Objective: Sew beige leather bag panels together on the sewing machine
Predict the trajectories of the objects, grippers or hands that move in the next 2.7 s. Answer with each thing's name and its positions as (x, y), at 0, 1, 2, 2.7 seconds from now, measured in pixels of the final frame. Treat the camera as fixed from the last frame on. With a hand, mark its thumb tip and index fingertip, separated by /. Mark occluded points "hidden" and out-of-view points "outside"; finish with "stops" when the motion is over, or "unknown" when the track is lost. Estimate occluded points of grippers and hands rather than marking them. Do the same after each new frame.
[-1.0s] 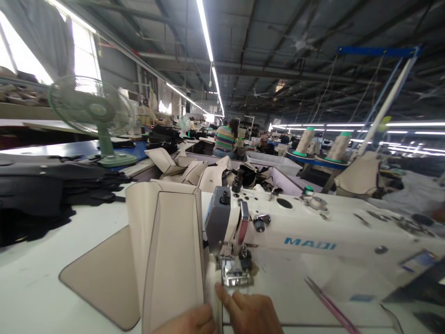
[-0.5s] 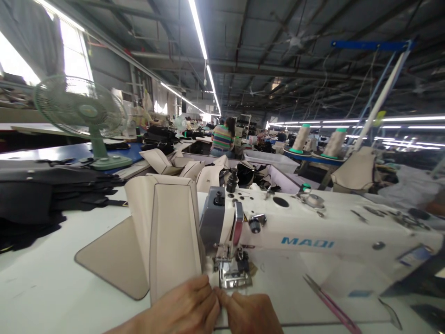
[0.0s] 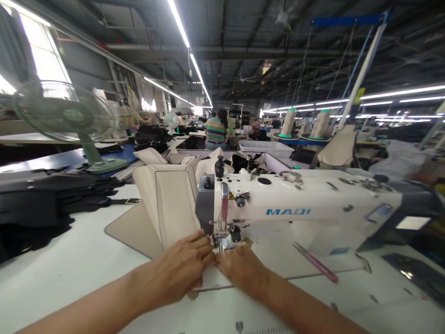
beige leather bag panel assembly: (170, 212) (151, 225) (152, 232) (157, 222)
left hand: (208, 284)/(215, 263) (174, 273)/(188, 272) (194, 276)/(213, 260) (195, 255)/(211, 245)
right hand: (219, 260)/(223, 266) (226, 268)/(214, 259) (212, 277)/(217, 260) (212, 273)/(217, 253)

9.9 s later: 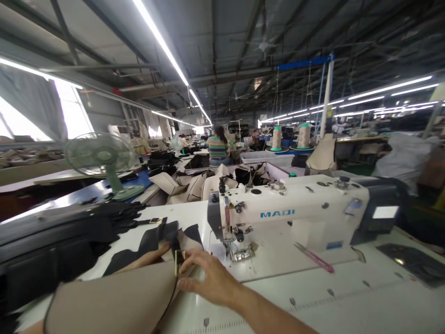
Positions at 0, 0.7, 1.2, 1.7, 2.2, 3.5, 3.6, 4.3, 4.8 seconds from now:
beige leather bag panel assembly: (125, 297) (166, 291) (198, 296) (196, 299) (207, 290) (207, 289) (207, 290) (209, 291) (216, 284)
metal swing-away edge guide: (240, 253) (240, 253) (240, 253) (240, 253) (235, 254) (237, 254) (236, 255) (251, 257) (251, 257)
left hand: (169, 261)/(171, 270) (178, 238)/(172, 255) (194, 255)/(196, 260) (204, 266)/(218, 260) (208, 269)/(220, 255) (207, 269)/(219, 256) (206, 269)/(219, 257) (209, 270)/(221, 261) (218, 269)/(230, 261)
right hand: (180, 284)/(183, 269) (186, 288)/(197, 288) (220, 291)/(226, 305) (222, 282)/(223, 294) (236, 249)/(237, 248) (249, 254)/(245, 254) (237, 261)/(234, 260) (225, 288)/(220, 286) (233, 289)/(222, 292)

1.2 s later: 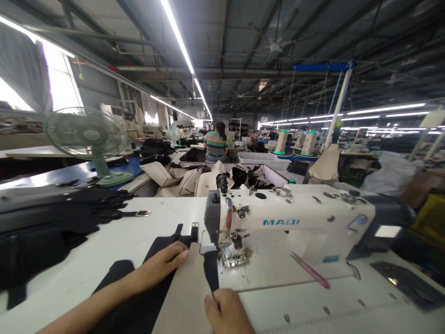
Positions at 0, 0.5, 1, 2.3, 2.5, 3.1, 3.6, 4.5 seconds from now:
beige leather bag panel assembly: (184, 306) (181, 309) (195, 299) (195, 299) (195, 300) (197, 301) (206, 294) (206, 293)
metal swing-away edge guide: (235, 260) (235, 260) (228, 260) (231, 260) (230, 261) (247, 265) stops
left hand: (184, 259)/(185, 264) (194, 272)/(210, 266) (198, 275)/(212, 260) (196, 275)/(211, 261) (195, 274)/(211, 262) (199, 277)/(213, 268) (210, 276)/(223, 269) (209, 277)/(217, 265)
right hand: (209, 300)/(214, 317) (212, 290)/(211, 304) (230, 254)/(232, 253) (244, 262)/(240, 262) (231, 268)/(227, 267) (215, 299)/(209, 295) (224, 300)/(212, 303) (216, 302)/(213, 297)

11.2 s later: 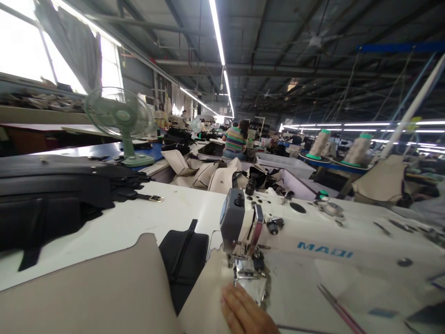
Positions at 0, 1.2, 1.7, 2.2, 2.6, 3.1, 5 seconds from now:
beige leather bag panel assembly: (118, 302) (130, 284) (129, 279) (128, 273) (127, 269) (122, 272) (129, 257)
metal swing-away edge guide: (263, 286) (263, 286) (259, 278) (242, 268) (242, 271) (243, 273) (245, 270)
right hand: (230, 311)/(221, 304) (238, 302)/(226, 286) (251, 298)/(245, 285) (245, 286)/(251, 277) (244, 288)/(249, 285) (240, 307)/(237, 285) (238, 297)/(227, 285)

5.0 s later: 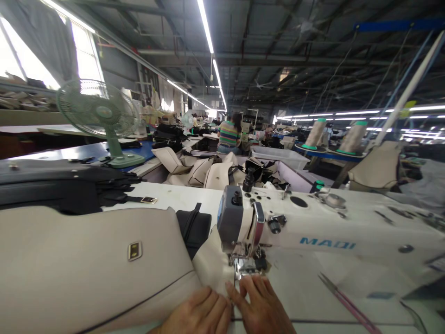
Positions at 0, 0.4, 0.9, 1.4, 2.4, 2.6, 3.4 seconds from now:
beige leather bag panel assembly: (118, 269) (120, 258) (128, 264) (123, 267) (132, 249) (131, 249) (127, 254)
left hand: (224, 310)/(227, 310) (225, 298)/(231, 293) (220, 295)/(227, 292) (211, 299)/(227, 289) (215, 273)/(221, 278) (214, 276)/(220, 278) (216, 278)/(220, 280)
right hand: (241, 298)/(229, 286) (247, 289)/(232, 282) (233, 289)/(231, 287) (232, 297)/(228, 280) (234, 282)/(231, 275) stops

